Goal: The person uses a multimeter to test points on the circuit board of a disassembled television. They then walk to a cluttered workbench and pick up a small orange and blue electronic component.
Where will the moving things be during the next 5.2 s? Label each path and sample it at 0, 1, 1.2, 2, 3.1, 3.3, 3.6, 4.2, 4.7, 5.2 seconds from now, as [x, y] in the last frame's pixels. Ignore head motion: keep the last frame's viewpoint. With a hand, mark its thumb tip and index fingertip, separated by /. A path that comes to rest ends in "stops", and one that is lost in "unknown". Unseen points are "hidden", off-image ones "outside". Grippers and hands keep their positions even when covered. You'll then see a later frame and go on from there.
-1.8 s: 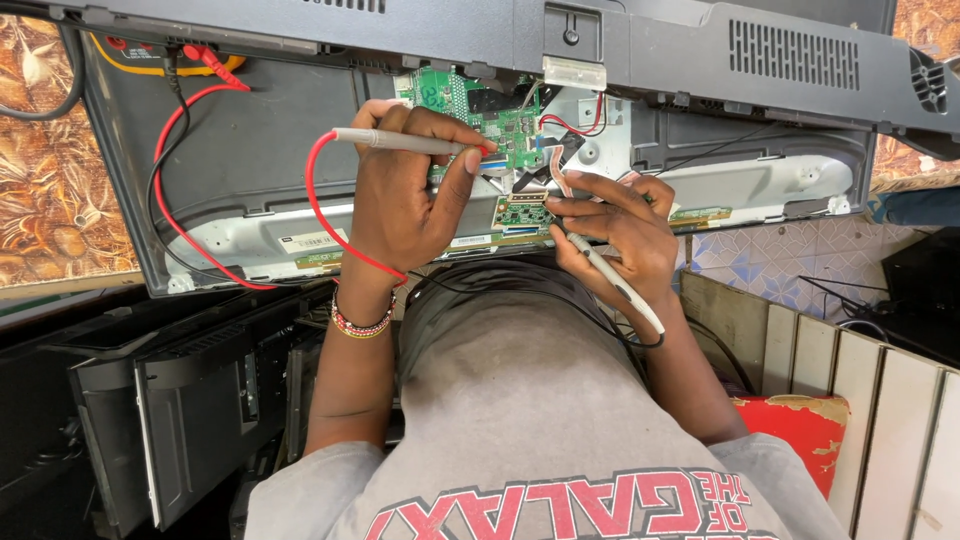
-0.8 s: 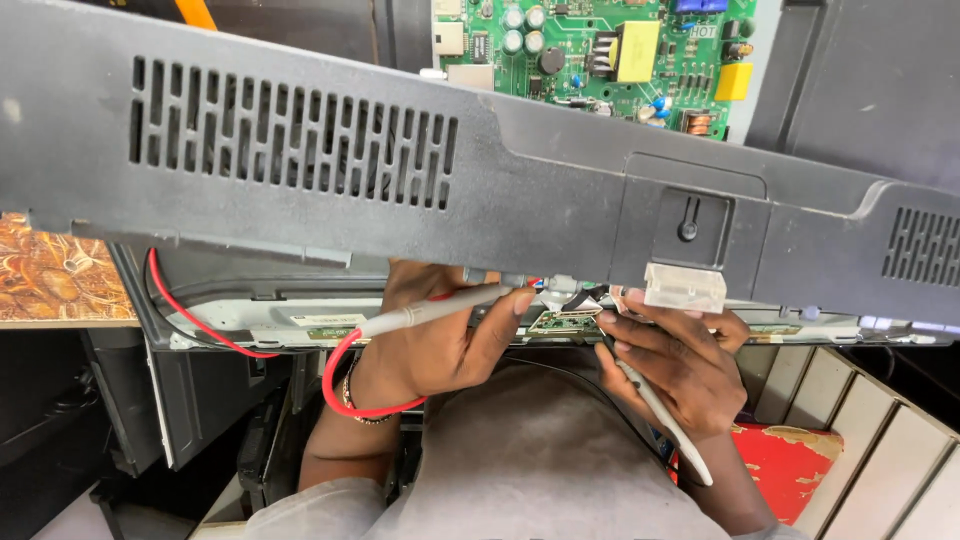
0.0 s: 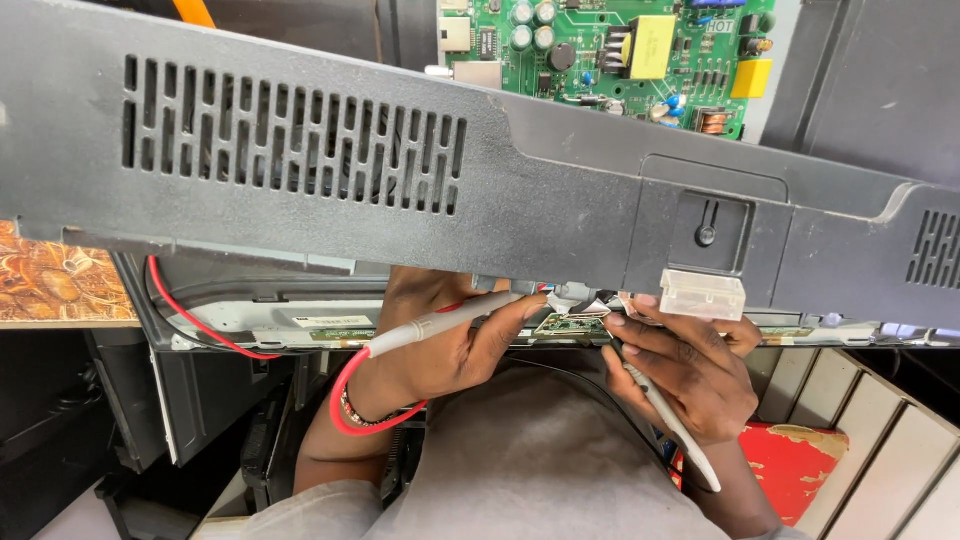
grey multimeter probe with red lead: [447, 320] [400, 497] outside [528, 335] hidden hidden hidden hidden hidden hidden
grey multimeter probe with black lead: [672, 423] [680, 490] [685, 514] hidden hidden hidden hidden hidden hidden hidden
left hand: [525, 301]/[543, 300] [518, 456]/[524, 389] outside/[525, 526] [541, 330]/[550, 329] [786, 271]/[756, 266] [864, 330]/[843, 319] outside/[956, 348] outside outside outside
right hand: [606, 344]/[634, 355] [605, 418]/[627, 422] [610, 451]/[633, 457] [773, 476]/[752, 459] outside outside outside [923, 452]/[901, 450] [949, 472]/[925, 469] outside

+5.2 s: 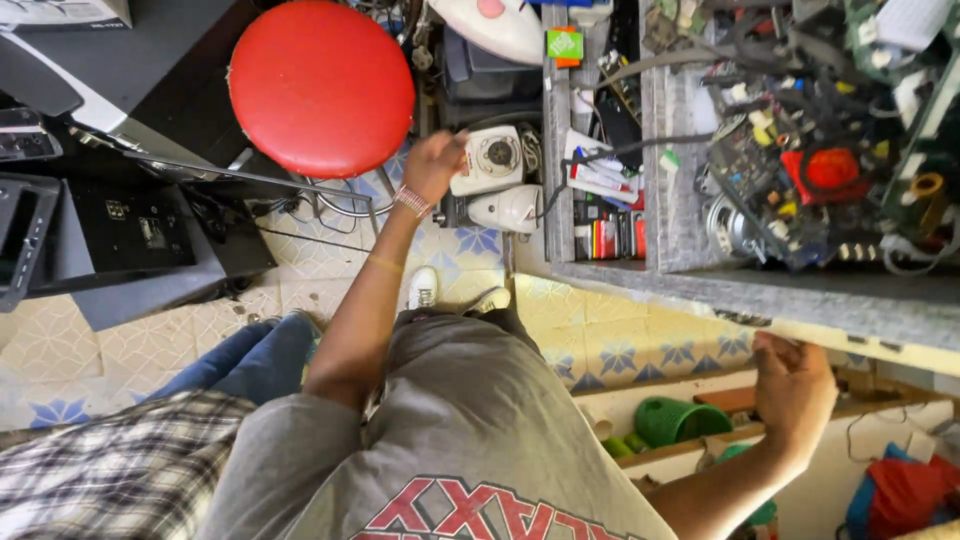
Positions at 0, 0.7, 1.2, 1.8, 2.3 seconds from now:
green phone battery: [564, 44] [564, 44] [564, 44] [569, 93] [565, 99]
left hand: [467, 133]/[456, 166] [507, 153]/[509, 175] [557, 38]/[542, 41] [550, 94]/[536, 80] [562, 49]/[543, 53]
right hand: [764, 344]/[773, 336] [779, 371]/[795, 360] [785, 379]/[788, 369] [769, 368]/[777, 361] [761, 374]/[773, 364]

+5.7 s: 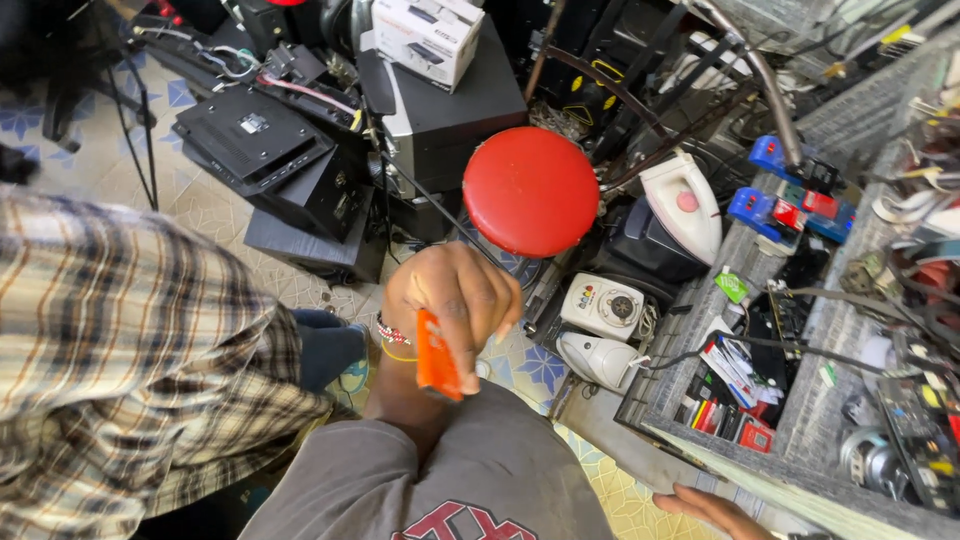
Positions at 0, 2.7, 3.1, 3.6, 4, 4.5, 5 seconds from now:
orange phone battery: [437, 355] outside outside [782, 492] [762, 496] [751, 498] [732, 501]
blue universal battery charger: [762, 213] [762, 213] [762, 213] [762, 213] [764, 207] [784, 204] [767, 206]
red and black phone battery: [787, 214] [787, 214] [787, 214] [787, 214] [787, 214] [809, 189] [793, 200]
right hand: outside/[677, 483] outside [792, 532]/[763, 538] [750, 477]/[738, 495] [735, 480]/[731, 470] [724, 484]/[724, 472] [702, 490]/[705, 482]

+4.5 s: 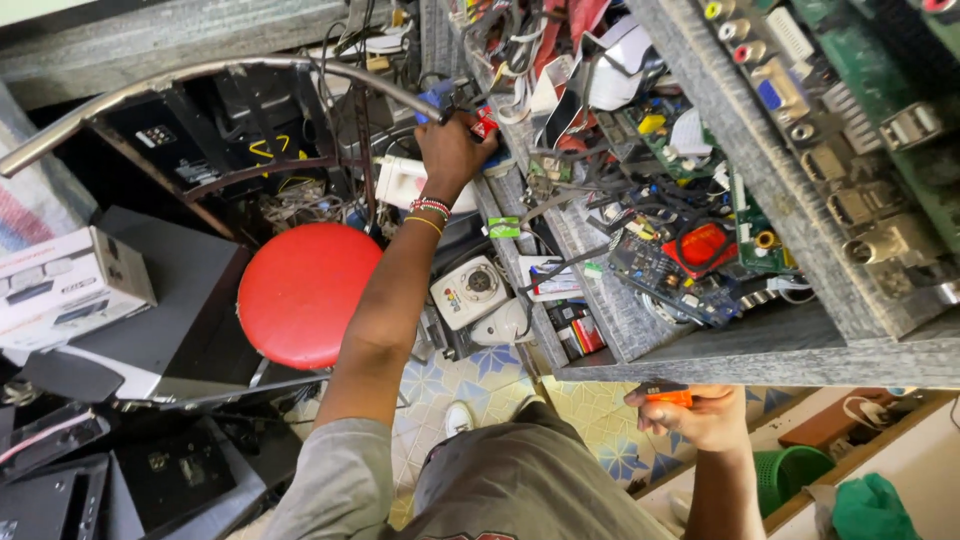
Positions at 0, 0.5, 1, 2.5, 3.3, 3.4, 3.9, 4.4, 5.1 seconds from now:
orange phone battery: [667, 396] [664, 397] [665, 396] [475, 370] [504, 261] [504, 260] [466, 317] [466, 356] [476, 377]
blue universal battery charger: [486, 138] [479, 148] [472, 158] [395, 349] [406, 370] [406, 369] [406, 367] [414, 356] [429, 351]
red and black phone battery: [483, 126] [483, 139] [483, 151] [445, 369] [500, 237] [504, 234] hidden hidden hidden
left hand: [493, 133]/[477, 128] [493, 117]/[476, 126] [446, 149]/[456, 167] [370, 333]/[392, 329] [382, 353]/[402, 352] [382, 354]/[402, 352] [381, 351]/[402, 350] [387, 345]/[415, 337] [409, 345]/[424, 324]
right hand: [646, 408]/[639, 394] [643, 414]/[640, 401] [648, 411]/[635, 399] [457, 374]/[459, 378] [496, 246]/[483, 242] [498, 245]/[485, 240] [454, 324]/[450, 312] [464, 362]/[454, 365] [476, 380]/[464, 358]

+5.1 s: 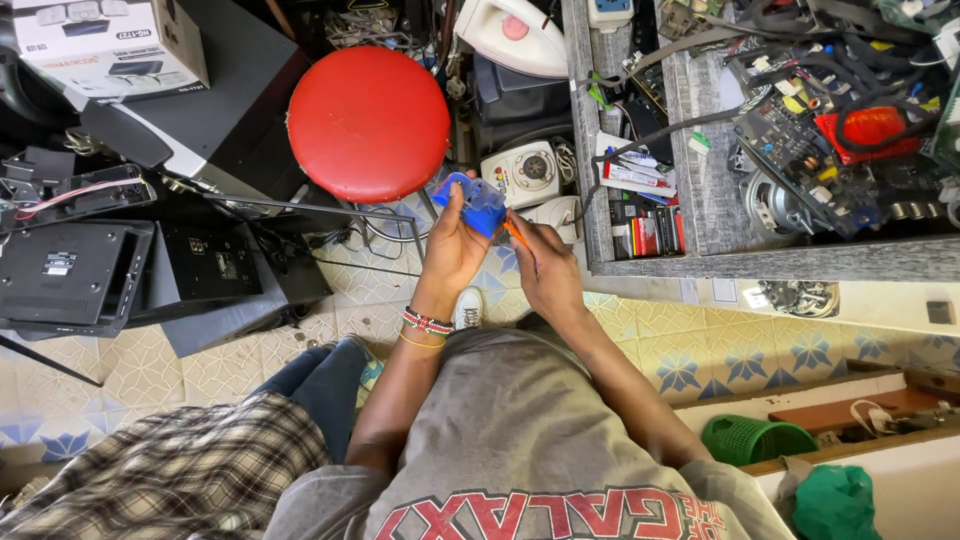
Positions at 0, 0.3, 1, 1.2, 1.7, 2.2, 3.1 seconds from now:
orange phone battery: [518, 237] [518, 225] [505, 255] [500, 262] [520, 256] [511, 272] [515, 274]
blue universal battery charger: [473, 202] [486, 214] [471, 215] [475, 216] [496, 218] [500, 229] [511, 235]
left hand: [455, 189]/[475, 173] [478, 196]/[493, 185] [462, 201]/[489, 186] [471, 202]/[496, 188] [502, 210]/[517, 196] [493, 204]/[530, 217] [518, 208]/[543, 235]
right hand: [516, 240]/[511, 213] [523, 234]/[527, 204] [511, 259]/[520, 247] [513, 258]/[510, 251] [527, 255]/[523, 258] [516, 280]/[506, 284] [517, 282]/[509, 295]

